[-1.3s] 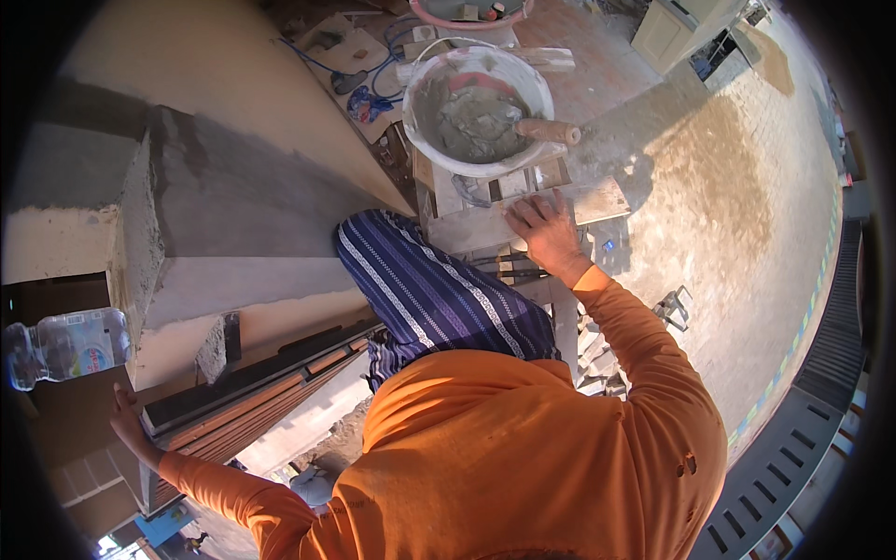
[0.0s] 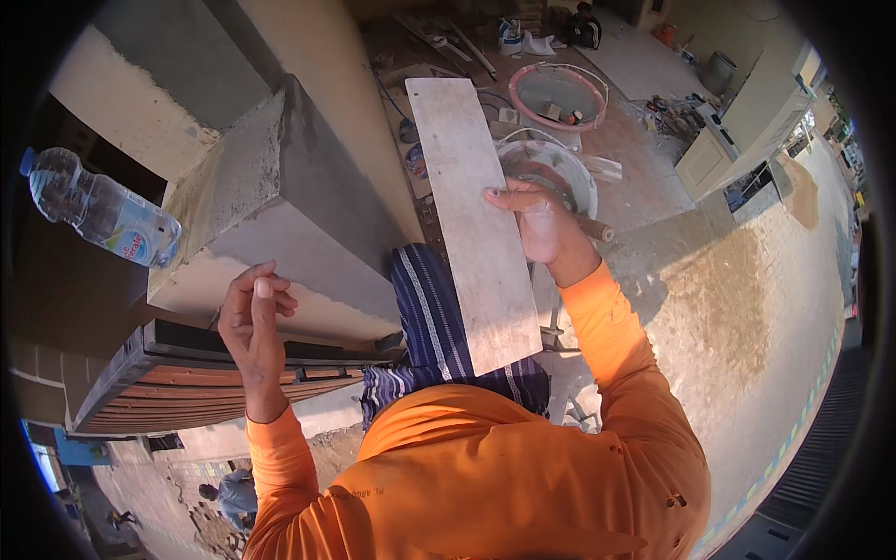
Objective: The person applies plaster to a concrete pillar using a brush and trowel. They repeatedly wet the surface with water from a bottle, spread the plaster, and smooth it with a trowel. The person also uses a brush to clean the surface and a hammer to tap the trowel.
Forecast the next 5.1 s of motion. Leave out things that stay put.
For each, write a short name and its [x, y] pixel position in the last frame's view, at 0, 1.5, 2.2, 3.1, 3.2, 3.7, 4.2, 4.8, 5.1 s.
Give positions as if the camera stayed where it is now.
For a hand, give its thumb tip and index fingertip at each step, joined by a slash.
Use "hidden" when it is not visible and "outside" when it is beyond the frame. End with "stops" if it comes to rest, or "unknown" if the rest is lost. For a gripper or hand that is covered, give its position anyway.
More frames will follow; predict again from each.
flat wooden board: [473, 217] [418, 163] [387, 165] [400, 190] [396, 175] [380, 153] [299, 169] [294, 170] [292, 168]
left hand: [250, 289]/[259, 273] [408, 192]/[376, 166] [357, 192]/[347, 170] [378, 194]/[365, 168] [381, 179]/[356, 150] [360, 265]/[319, 225] [316, 247]/[289, 222] [292, 236]/[255, 196] [292, 241]/[254, 203]
right hand: [492, 194]/[475, 188] [436, 133]/[426, 135] [450, 114]/[435, 131] [436, 185]/[438, 159] [434, 186]/[437, 168] [367, 146]/[363, 140] [292, 130]/[292, 135] [295, 142]/[304, 137] [290, 143]/[299, 133]

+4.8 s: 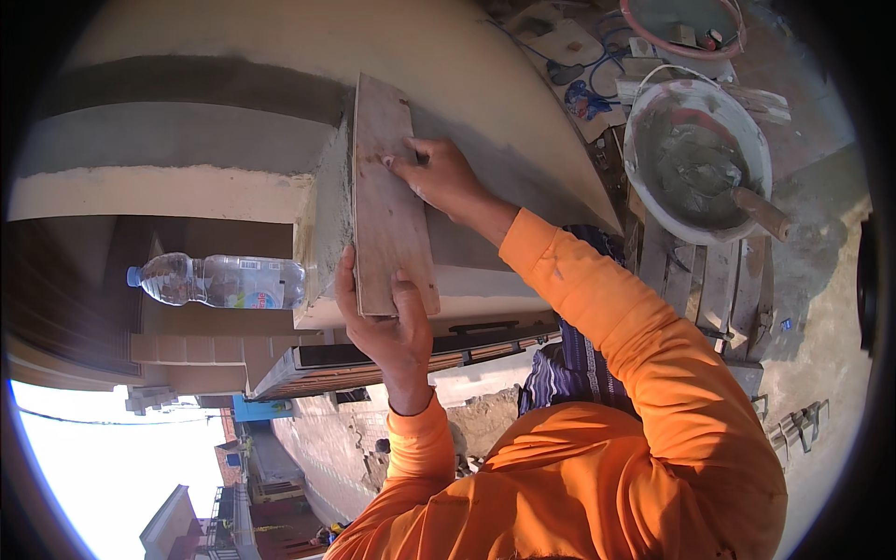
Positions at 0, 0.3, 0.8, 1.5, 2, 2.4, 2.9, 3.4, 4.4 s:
flat wooden board: [391, 196] [387, 195] [388, 195] [388, 195] [389, 196] [386, 202] [387, 202] [408, 194] [432, 155]
left hand: [395, 278]/[346, 249] [397, 283]/[346, 256] [396, 280]/[351, 255] [396, 279]/[348, 253] [395, 275]/[348, 253] [390, 274]/[344, 253] [400, 271]/[327, 256] [475, 353]/[461, 337] [534, 407]/[537, 402]
right hand: [388, 160]/[404, 144] [381, 165]/[396, 143] [382, 164]/[395, 141] [385, 162]/[396, 140] [384, 161]/[395, 138] [378, 164]/[382, 139] [378, 160]/[383, 138] [392, 150]/[392, 130] [395, 130]/[406, 123]

